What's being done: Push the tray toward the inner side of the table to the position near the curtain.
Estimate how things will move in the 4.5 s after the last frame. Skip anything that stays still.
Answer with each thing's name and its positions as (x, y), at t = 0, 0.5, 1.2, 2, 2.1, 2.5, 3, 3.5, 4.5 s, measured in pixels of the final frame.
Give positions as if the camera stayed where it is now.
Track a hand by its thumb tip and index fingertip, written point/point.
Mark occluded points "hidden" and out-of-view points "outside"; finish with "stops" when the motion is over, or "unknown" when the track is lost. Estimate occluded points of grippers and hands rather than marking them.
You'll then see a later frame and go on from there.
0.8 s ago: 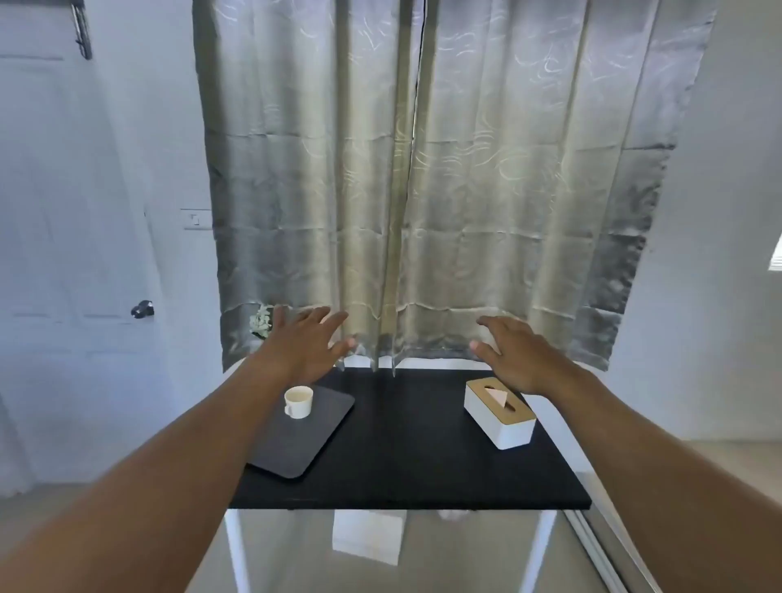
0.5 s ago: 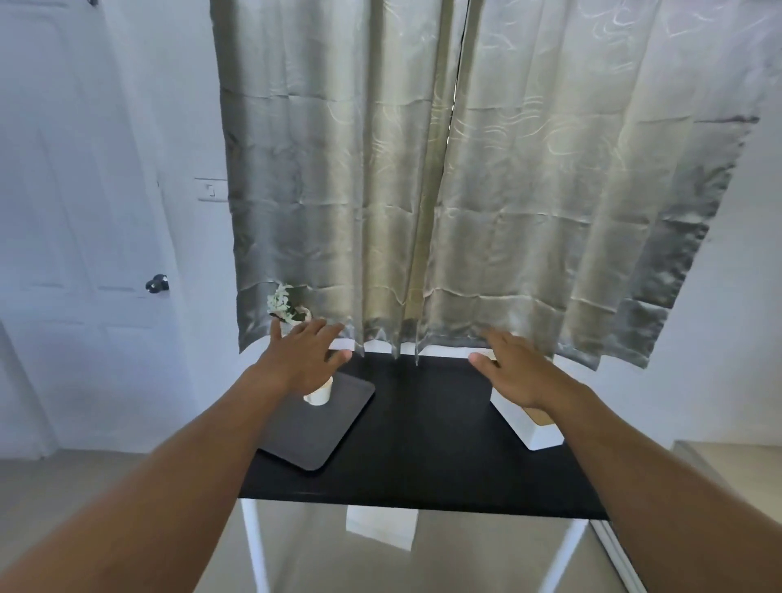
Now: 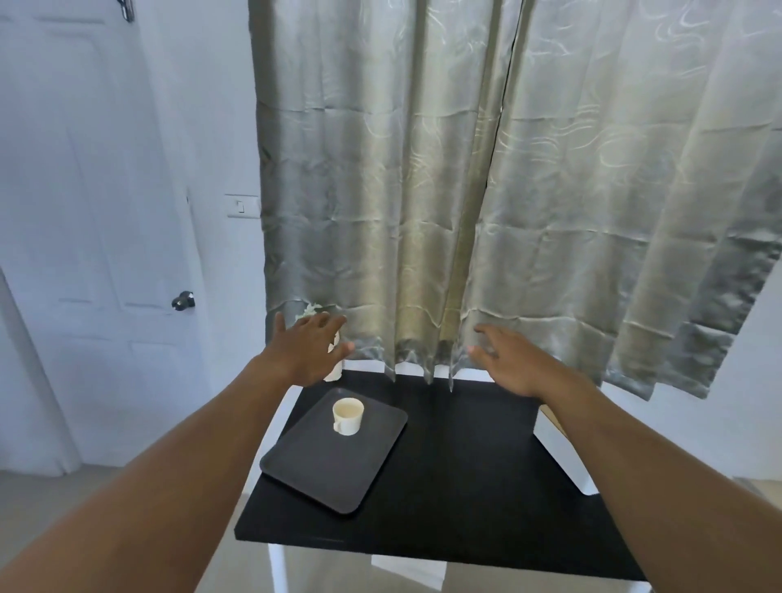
dark gray tray: (335, 450) (335, 450) (335, 450) (335, 450) (335, 450) (335, 450) (340, 451) (365, 447) (379, 414)
cream cup: (348, 416) (348, 416) (348, 416) (348, 416) (348, 416) (348, 416) (349, 420) (372, 416) (378, 386)
left hand: (352, 340)/(345, 313) (398, 330)/(393, 309) (398, 342)/(390, 328) (333, 393)/(325, 381) (324, 403)/(317, 389) (301, 434)/(293, 422) (295, 439)/(285, 440) (315, 436)/(311, 447) (332, 408)/(337, 419)
right hand: (469, 347)/(475, 327) (504, 343)/(511, 329) (477, 334)/(478, 334) (403, 394)/(406, 388) (395, 404)/(400, 399) (367, 438)/(381, 435) (368, 461)/(390, 462) (400, 457)/(420, 460) (423, 411)/(416, 411)

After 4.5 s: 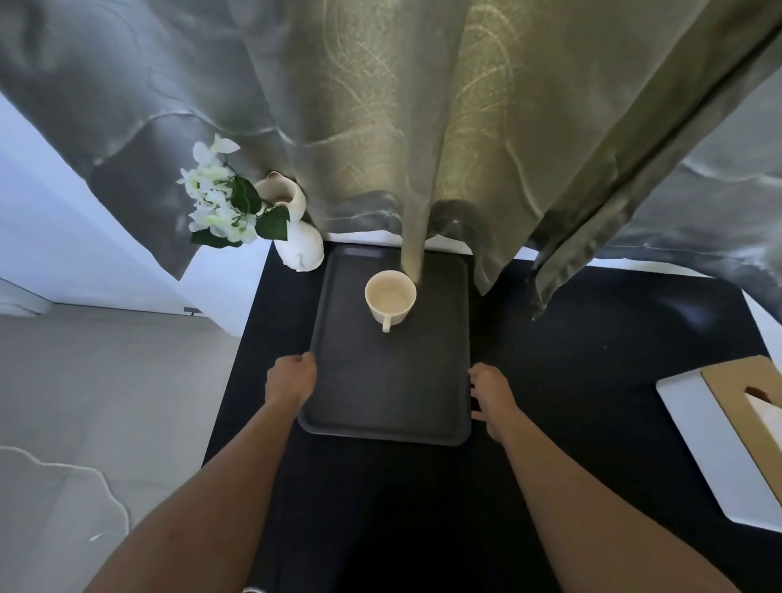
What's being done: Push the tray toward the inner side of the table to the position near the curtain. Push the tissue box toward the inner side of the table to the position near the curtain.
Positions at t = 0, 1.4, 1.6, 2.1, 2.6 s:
left hand: (305, 358)/(316, 379) (511, 349)/(511, 358) (605, 358)/(600, 359) (757, 389)/(725, 358) (759, 390)/(724, 359)
right hand: (473, 376)/(461, 376) (628, 395)/(613, 393) (745, 418)/(716, 419) outside outside

